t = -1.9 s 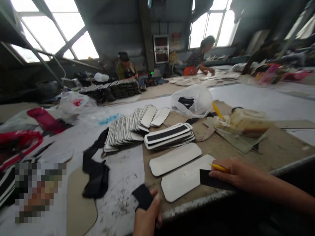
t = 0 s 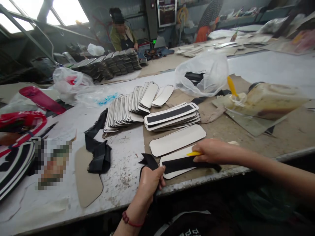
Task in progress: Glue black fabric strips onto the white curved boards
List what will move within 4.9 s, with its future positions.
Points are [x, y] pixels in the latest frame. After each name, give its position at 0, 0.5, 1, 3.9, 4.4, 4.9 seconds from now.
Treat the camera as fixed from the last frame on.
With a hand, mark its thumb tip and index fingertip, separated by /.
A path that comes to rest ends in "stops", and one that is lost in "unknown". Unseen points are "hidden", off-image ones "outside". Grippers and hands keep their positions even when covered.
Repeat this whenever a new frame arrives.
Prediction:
yellow-handled glue brush: [198, 153] [218, 140] [214, 140] [209, 90] [224, 101] [282, 143]
bunch of black fabric strips: [150, 164] [150, 165] [151, 164] [131, 129] [138, 143] [146, 162]
white curved board: [190, 161] [192, 159] [190, 158] [169, 107] [169, 111] [169, 111]
white curved board: [178, 140] [178, 140] [178, 140] [178, 140] [178, 145] [179, 150]
black fabric strip: [190, 163] [189, 160] [188, 162] [169, 108] [169, 111] [169, 111]
left hand: [164, 165]/[163, 181] [166, 166]/[164, 186] [166, 166]/[165, 187] [146, 128]/[144, 136] unknown
right hand: [196, 159]/[198, 158] [211, 144]/[215, 146] [211, 143]/[213, 145] [193, 91]/[198, 100] unknown

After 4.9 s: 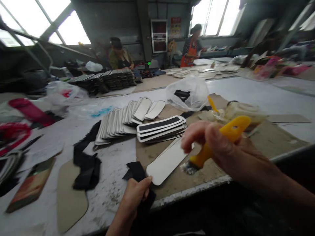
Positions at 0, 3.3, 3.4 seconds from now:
yellow-handled glue brush: [217, 143] [187, 160] [178, 166]
white curved board: [168, 161] [178, 170] [181, 169]
left hand: [152, 175]/[146, 201] [151, 179]/[150, 193] [151, 180]/[150, 193]
right hand: [206, 134]/[184, 151] [186, 155]/[185, 158] [176, 161]/[176, 165]

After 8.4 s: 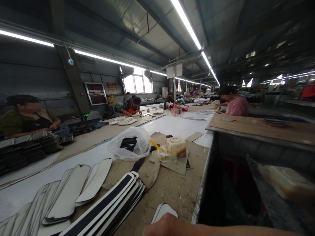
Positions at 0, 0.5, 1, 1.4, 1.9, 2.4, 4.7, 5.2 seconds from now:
yellow-handled glue brush: hidden hidden outside outside outside outside [171, 198] [176, 199]
white curved board: [166, 212] [166, 212] outside outside stops
black fabric strip: hidden hidden outside outside outside outside hidden [168, 217]

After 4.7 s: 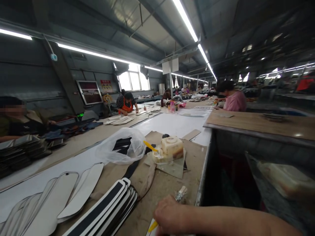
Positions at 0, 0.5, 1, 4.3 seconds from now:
yellow-handled glue brush: [166, 210] [171, 211] [179, 216] [176, 227]
white curved board: [154, 229] [154, 229] outside outside
black fabric strip: hidden [163, 235] outside outside
right hand: outside/[162, 225] [163, 227]/[167, 219] [159, 219]/[170, 227] [155, 223]/[166, 224]

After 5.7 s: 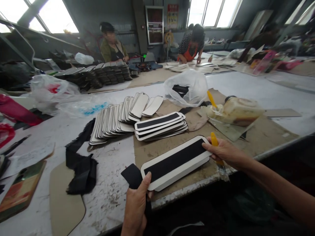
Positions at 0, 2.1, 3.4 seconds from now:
yellow-handled glue brush: [219, 156] [220, 156] [196, 117]
bunch of black fabric strips: [133, 178] [134, 179] [120, 132]
white curved board: [176, 163] [176, 164] [160, 121]
black fabric strip: [176, 161] [177, 162] [160, 120]
left hand: [150, 172]/[147, 184] [149, 173]/[147, 202] [132, 126]/[128, 142]
right hand: [201, 144]/[208, 149] [207, 137]/[211, 147] [180, 110]/[188, 117]

